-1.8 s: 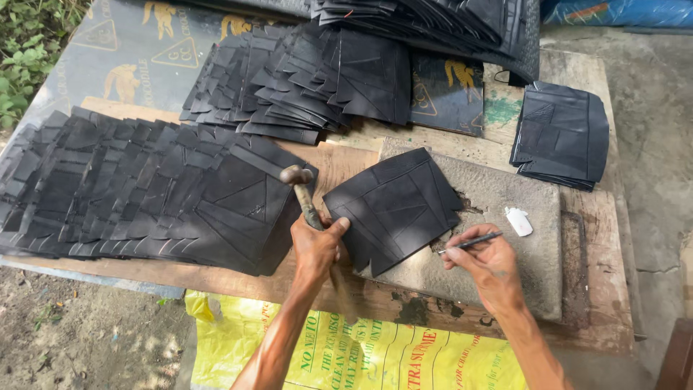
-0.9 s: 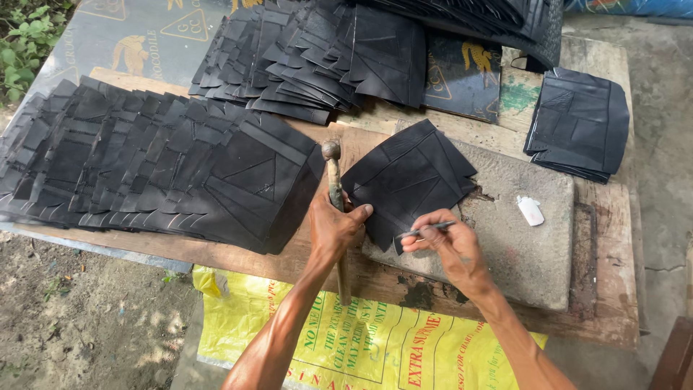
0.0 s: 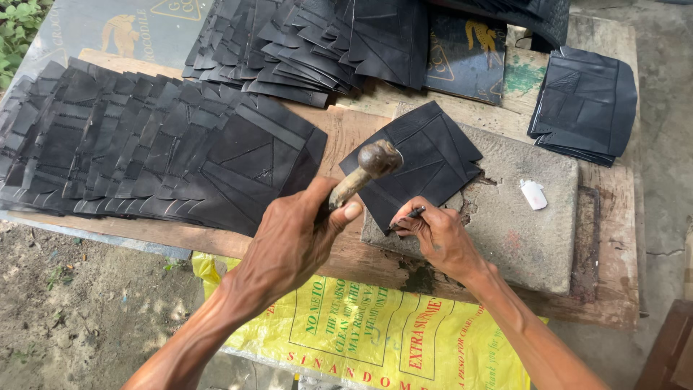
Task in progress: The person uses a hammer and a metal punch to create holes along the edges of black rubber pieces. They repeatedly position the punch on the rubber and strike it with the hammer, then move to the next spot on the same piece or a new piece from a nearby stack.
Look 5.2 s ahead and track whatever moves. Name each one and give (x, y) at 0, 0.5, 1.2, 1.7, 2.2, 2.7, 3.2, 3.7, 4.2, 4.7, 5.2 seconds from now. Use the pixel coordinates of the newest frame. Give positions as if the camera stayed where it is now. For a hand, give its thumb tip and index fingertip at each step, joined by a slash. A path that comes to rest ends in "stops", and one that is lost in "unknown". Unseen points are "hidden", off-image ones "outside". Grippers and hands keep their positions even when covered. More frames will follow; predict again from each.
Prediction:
ball-peen hammer with wooden handle: (340, 195) (380, 218) (362, 208) (362, 208) (378, 203) (378, 215) (367, 208) (374, 208) (379, 214) (369, 207) (370, 208)
thin metal punch: (408, 218) (407, 215) (405, 211) (405, 213) (400, 214) (405, 211) (411, 206) stops
left hand: (354, 209)/(339, 207) (385, 237)/(364, 229) (358, 231)/(335, 235) (362, 228)/(334, 231) (380, 224)/(372, 199) (373, 233)/(347, 229) (360, 231)/(337, 231) (370, 232)/(347, 230) (373, 233)/(347, 231) (366, 229)/(340, 230) (366, 229)/(341, 233)
right hand: (400, 219)/(398, 220) (397, 221)/(399, 227) (402, 207)/(404, 211) (397, 210)/(398, 211) (397, 219)/(395, 217) (401, 215)/(403, 216) (407, 202)/(401, 201) (402, 208)/(396, 207) (405, 210)/(404, 207) (411, 196)/(400, 190) (409, 197)/(399, 192)

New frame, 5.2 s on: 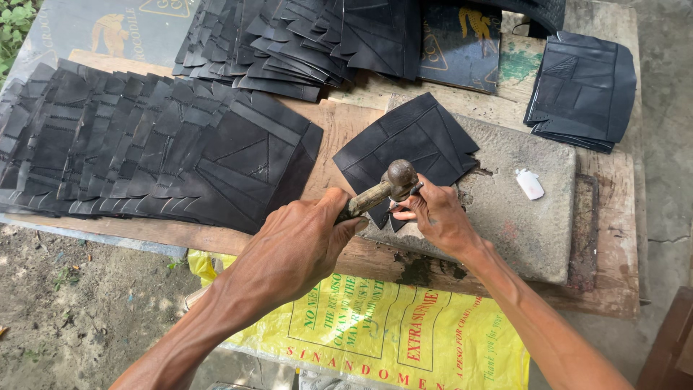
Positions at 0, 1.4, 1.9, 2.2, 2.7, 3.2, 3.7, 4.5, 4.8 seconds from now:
ball-peen hammer with wooden handle: (362, 203) (343, 193) (356, 188) (359, 189) (395, 198) (371, 204) (371, 204) (383, 208) (376, 204)
thin metal punch: (406, 197) (417, 211) (414, 208) (411, 211) (414, 207) stops
left hand: (358, 224)/(333, 228) (341, 209)/(319, 209) (356, 211)/(326, 218) (358, 212)/(326, 215) (404, 228)/(392, 199) (364, 226)/(342, 229) (370, 220)/(344, 217) (382, 227)/(358, 235) (373, 223)/(344, 228)
right hand: (404, 191)/(394, 186) (415, 205)/(411, 207) (408, 210)/(406, 213) (410, 211)/(404, 213) (399, 221)/(403, 218) (406, 206)/(406, 209) (408, 205)/(403, 204) (402, 216)/(402, 214) (406, 204)/(405, 204)

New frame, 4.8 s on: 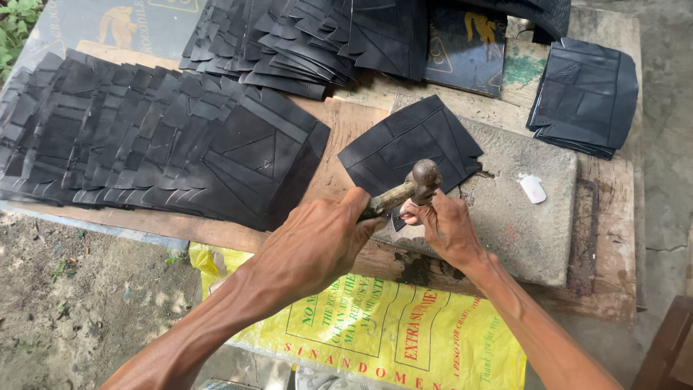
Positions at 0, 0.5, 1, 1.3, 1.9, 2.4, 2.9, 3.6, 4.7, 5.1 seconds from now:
ball-peen hammer with wooden handle: (381, 204) (363, 199) (369, 196) (371, 197) (391, 185) (375, 199) (377, 203) (362, 213) (333, 103) (338, 105)
thin metal punch: (417, 206) (409, 247) (420, 203) (418, 203) (411, 205) (418, 199) (419, 200) (425, 195) (439, 202) (423, 201)
black notched rubber piece: (410, 155) (410, 155) (410, 155) (410, 155) (410, 155) (410, 155) (410, 155) (410, 155) (362, 149) (360, 154)
left hand: (378, 223)/(348, 227) (368, 214)/(336, 218) (368, 216)/(337, 220) (369, 215)/(338, 219) (391, 213)/(380, 193) (369, 221)/(345, 221) (374, 221)/(347, 223) (359, 232)/(345, 230) (312, 120)/(319, 109) (316, 113)/(327, 107)
right hand: (409, 204)/(409, 204) (413, 231)/(405, 234) (411, 205)/(411, 205) (410, 204)/(411, 205) (415, 210)/(407, 197) (411, 199)/(410, 200) (413, 200)/(408, 194) (425, 193)/(423, 198) (437, 203)/(428, 199) (422, 200)/(413, 200)

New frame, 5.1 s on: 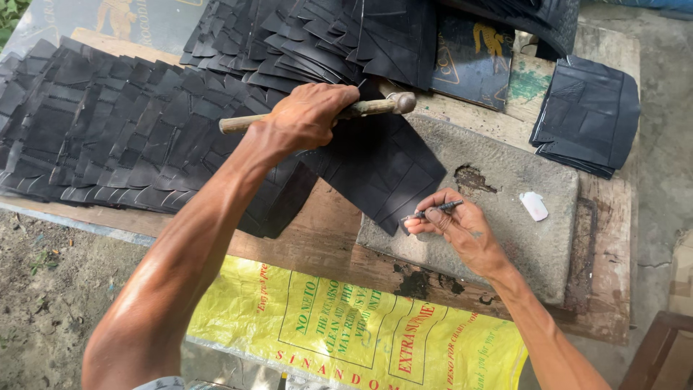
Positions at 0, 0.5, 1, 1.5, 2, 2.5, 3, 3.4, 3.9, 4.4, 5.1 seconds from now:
ball-peen hammer with wooden handle: (352, 109) (354, 102) (340, 146) (395, 214) (380, 217) (373, 212) (407, 214) (382, 209) (377, 207) (410, 187) (385, 209)
thin metal punch: (432, 211) (410, 217) (410, 213) hidden hidden hidden hidden hidden hidden hidden hidden
black notched rubber piece: (371, 160) (379, 157) (394, 158) stops
left hand: (329, 116)/(341, 111) (339, 105)/(348, 92) (346, 167)/(320, 178) (394, 244)/(385, 216) (376, 238)/(347, 239) (373, 234)/(344, 233) (422, 226)/(389, 228) (382, 229)/(349, 231) (376, 226)/(347, 229) (423, 221)/(408, 200) (386, 228)/(352, 234)
right hand: (431, 211)/(423, 209) (404, 214)/(404, 220) (404, 212)/(401, 215) (400, 221)/(398, 220) (415, 206)/(408, 214) (409, 205)/(403, 208) (399, 220)/(398, 213) (410, 201)/(409, 210) (412, 203)/(407, 205) (413, 210)/(408, 209) (413, 205)/(417, 212)

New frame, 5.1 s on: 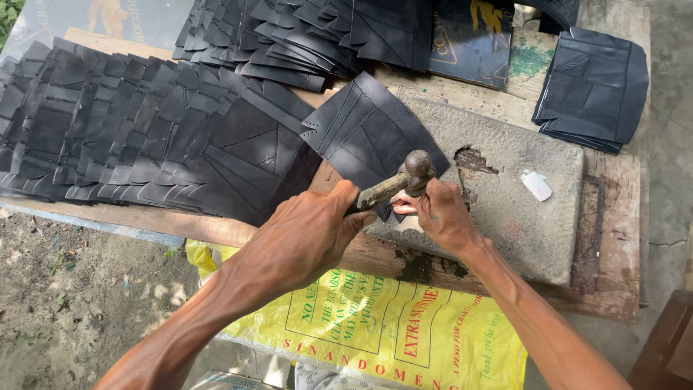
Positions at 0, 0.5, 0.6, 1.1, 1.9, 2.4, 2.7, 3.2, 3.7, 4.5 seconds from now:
ball-peen hammer with wooden handle: (370, 197) (381, 193) (398, 192) (354, 197) (367, 187) (370, 191) (372, 193) (404, 196) (377, 202) (358, 206)
left hand: (372, 217)/(339, 224) (381, 217)/(353, 213) (404, 222)/(380, 203) (350, 219)/(330, 224) (363, 212)/(340, 205) (367, 216)/(342, 208) (371, 217)/(344, 211) (413, 215)/(387, 211) (375, 221)/(345, 221) (351, 217)/(335, 221)
right hand: (405, 193)/(410, 200) (405, 193)/(403, 199) (396, 203)/(398, 201) (402, 206)/(401, 211) (414, 205)/(412, 206) (409, 208)/(410, 208) (411, 209)/(410, 209) (413, 213)/(419, 215) (407, 207)/(409, 205) (413, 211)/(414, 212)

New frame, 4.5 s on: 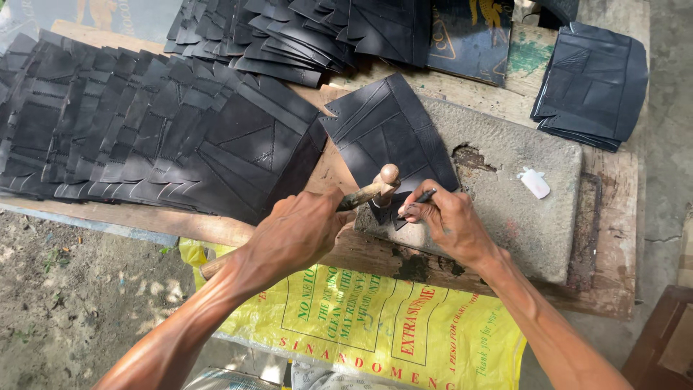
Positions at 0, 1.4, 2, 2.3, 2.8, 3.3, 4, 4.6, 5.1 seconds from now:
ball-peen hammer with wooden handle: (353, 199) (374, 199) (384, 198) (393, 194) (397, 201) (373, 198) (375, 199) (297, 223) (309, 216)
thin metal punch: (417, 203) (419, 201) hidden hidden hidden (421, 195) (416, 199) (475, 168) (652, 110)
black notched rubber piece: (389, 146) (389, 146) (389, 146) (389, 146) (389, 146) (389, 146) (389, 146) (398, 147) (612, 27)
left hand: (346, 211)/(330, 215) (370, 223)/(340, 226) (380, 223)/(348, 222) (393, 220)/(358, 214) (397, 217)/(377, 213) (367, 221)/(340, 222) (357, 223)/(341, 223) (292, 242)/(283, 217) unknown
right hand: (409, 204)/(410, 205) (411, 203)/(409, 201) (407, 205)/(407, 203) (405, 204)/(410, 211) (405, 210)/(404, 213) (410, 196)/(409, 195) (415, 196)/(414, 199) (415, 198)/(452, 156) (611, 103)/(630, 86)

